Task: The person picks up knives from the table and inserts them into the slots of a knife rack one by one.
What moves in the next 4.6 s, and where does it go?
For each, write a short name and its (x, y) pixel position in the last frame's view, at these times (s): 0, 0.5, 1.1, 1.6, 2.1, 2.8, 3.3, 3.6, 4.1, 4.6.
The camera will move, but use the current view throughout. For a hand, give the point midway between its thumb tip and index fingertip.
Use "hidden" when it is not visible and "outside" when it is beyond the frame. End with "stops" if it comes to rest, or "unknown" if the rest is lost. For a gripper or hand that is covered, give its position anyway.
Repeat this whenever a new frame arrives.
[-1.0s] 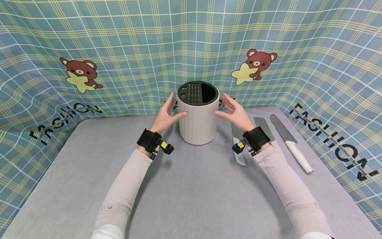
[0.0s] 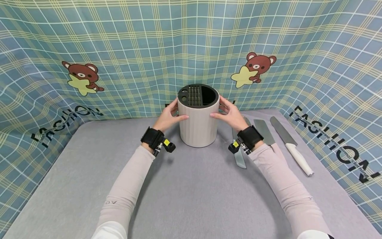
white cylindrical knife holder: (198, 116) (198, 117) (198, 121) (201, 127) (200, 132) (202, 139) stops
left hand: (183, 105) (182, 106) (182, 111) (184, 117) (183, 123) (184, 131) (183, 132) (181, 130) (175, 119) (177, 117)
right hand: (215, 104) (216, 105) (217, 109) (222, 114) (222, 120) (222, 128) (221, 130) (221, 130) (226, 130) (233, 137)

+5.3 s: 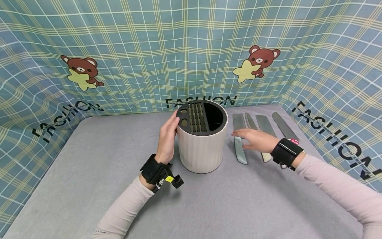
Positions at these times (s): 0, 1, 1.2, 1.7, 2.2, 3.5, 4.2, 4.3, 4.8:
knife with light blue handle: (239, 137) (239, 137) (239, 137) (240, 135) (240, 136) (237, 125) (239, 121) (240, 121) (245, 113)
right hand: (239, 143) (237, 143) (237, 145) (238, 147) (239, 147) (237, 135) (241, 122) (243, 120) (247, 112)

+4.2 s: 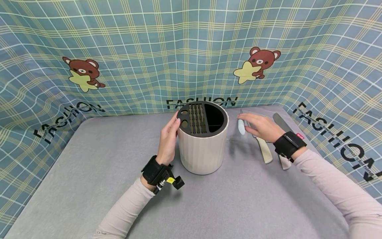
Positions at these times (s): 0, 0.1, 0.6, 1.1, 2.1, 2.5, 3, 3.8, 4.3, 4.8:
knife with light blue handle: (241, 120) (242, 120) (247, 114) (249, 109) (262, 102) (269, 96) (276, 89) (268, 80) (259, 79) (246, 81)
right hand: (242, 123) (244, 121) (248, 113) (252, 107) (274, 94) (286, 89) (295, 81) (291, 70) (280, 68) (266, 66)

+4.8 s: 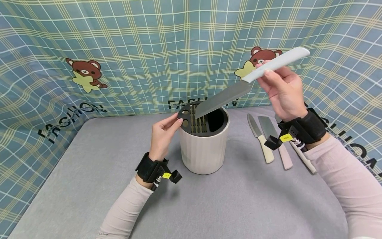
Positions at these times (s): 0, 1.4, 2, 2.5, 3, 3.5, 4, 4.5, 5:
knife with light blue handle: (247, 81) (231, 76) (225, 74) (212, 87) (203, 96) (199, 102) (195, 106) (193, 108) (191, 107)
right hand: (266, 66) (246, 59) (236, 58) (219, 72) (210, 84) (204, 91) (199, 97) (193, 100) (188, 104)

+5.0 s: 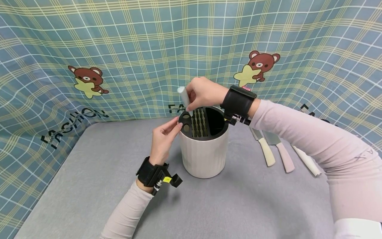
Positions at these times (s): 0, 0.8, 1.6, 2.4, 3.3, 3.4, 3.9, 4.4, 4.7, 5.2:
right hand: (187, 107) (187, 111) (206, 96) (233, 103) (247, 115) (249, 117) (253, 126) (259, 134) (261, 138) (264, 143)

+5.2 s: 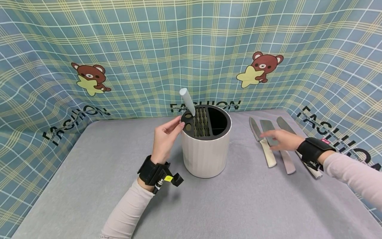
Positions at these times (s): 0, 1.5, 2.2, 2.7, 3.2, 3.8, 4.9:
small knife with cream handle: (263, 140) (262, 140) (261, 140) (258, 139) (256, 136) (256, 133) (259, 117)
right hand: (265, 144) (268, 153) (264, 154) (260, 150) (257, 144) (257, 137) (259, 121)

